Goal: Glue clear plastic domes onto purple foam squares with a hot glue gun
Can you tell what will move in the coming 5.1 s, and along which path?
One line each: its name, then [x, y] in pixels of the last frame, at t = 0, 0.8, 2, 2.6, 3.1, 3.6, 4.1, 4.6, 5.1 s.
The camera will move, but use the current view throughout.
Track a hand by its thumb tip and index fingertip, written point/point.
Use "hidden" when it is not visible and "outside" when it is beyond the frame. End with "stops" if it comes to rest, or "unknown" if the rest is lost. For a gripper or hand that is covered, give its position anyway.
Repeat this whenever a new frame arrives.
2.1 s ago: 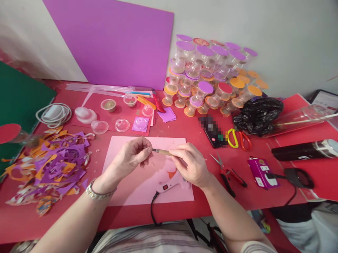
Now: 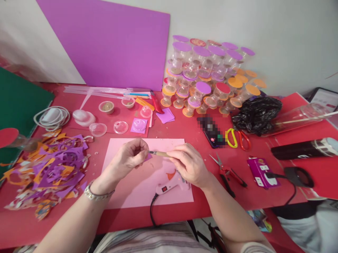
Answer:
wooden-handled craft knife: [164, 154] [169, 153] [182, 138] [184, 138] stops
left hand: [151, 153]/[145, 154] [150, 151]/[140, 155] [138, 141]/[133, 143] [100, 142]/[98, 143] [76, 152]/[82, 150] [83, 147]/[78, 136] [92, 145]/[91, 139] [103, 137]/[102, 126] [112, 140]/[109, 148]
right hand: [172, 157]/[167, 157] [180, 151]/[174, 151] [183, 137]/[179, 137] [184, 148]/[179, 149] [188, 152]/[184, 152] [213, 144]/[212, 140] [209, 142]/[215, 139] [233, 141]/[226, 137] [230, 143]/[224, 138]

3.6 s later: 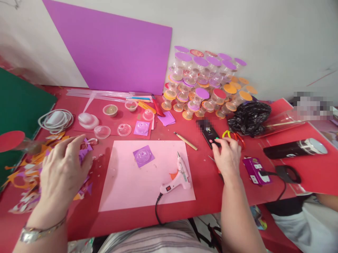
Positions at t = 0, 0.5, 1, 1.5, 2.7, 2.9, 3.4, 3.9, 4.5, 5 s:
left hand: [91, 149]/[85, 138] [100, 147]/[98, 141] [112, 138]/[110, 128] [118, 142]/[115, 149] [122, 143]/[121, 136] stops
right hand: [212, 144]/[211, 141] [209, 143]/[213, 141] [231, 142]/[224, 138] [227, 143]/[222, 139] [228, 152]/[224, 147] [227, 150]/[222, 146] [225, 149]/[220, 145] [226, 150]/[221, 145] [229, 150]/[224, 147] [226, 148]/[229, 151]

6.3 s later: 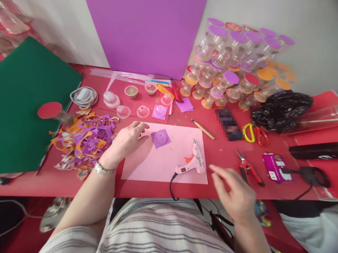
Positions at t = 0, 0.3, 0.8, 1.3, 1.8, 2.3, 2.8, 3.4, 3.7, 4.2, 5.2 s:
pink hot glue gun: [195, 161] [195, 161] [199, 155] [201, 153] [201, 152] [212, 148] [215, 129] [201, 128] [203, 130] [205, 132] [192, 145]
left hand: [145, 136]/[147, 129] [152, 152]/[152, 133] [147, 151]/[153, 132] [147, 151]/[152, 131] [147, 152]/[152, 131] [146, 150]/[152, 131] [146, 150]/[152, 131] [163, 143]/[162, 131] [161, 138]/[162, 129] [161, 142]/[162, 132] [160, 143]/[160, 135]
right hand: [215, 174]/[210, 167] [182, 182]/[179, 165] [192, 175]/[189, 169] [198, 170]/[205, 170] [201, 165]/[205, 168] [215, 162]/[217, 159] [210, 147]/[207, 144] [194, 138]/[192, 135] [195, 142]/[191, 139] [196, 144]/[194, 141] [186, 155]/[185, 154]

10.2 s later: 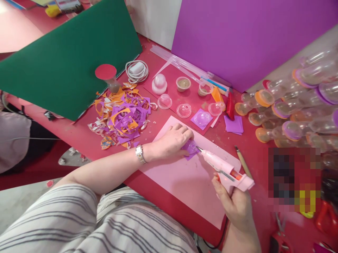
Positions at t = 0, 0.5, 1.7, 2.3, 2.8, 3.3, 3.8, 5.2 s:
pink hot glue gun: [226, 173] [226, 173] [226, 173] [227, 176] [227, 175] [226, 175] [238, 179] [227, 175]
right hand: [212, 180]/[212, 178] [213, 180]/[213, 179] [213, 181]/[212, 178] [213, 185]/[214, 181] [214, 184]/[215, 180] [214, 183]/[214, 180] [221, 186]/[218, 183] [213, 182]/[213, 182]

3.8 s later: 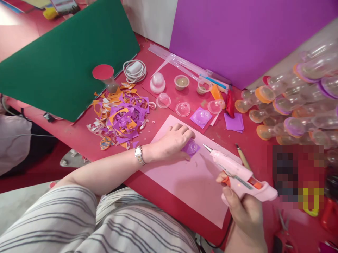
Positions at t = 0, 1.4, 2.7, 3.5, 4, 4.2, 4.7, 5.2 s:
pink hot glue gun: [239, 178] [227, 174] stops
right hand: [222, 185]/[218, 182] [214, 181]/[214, 181] stops

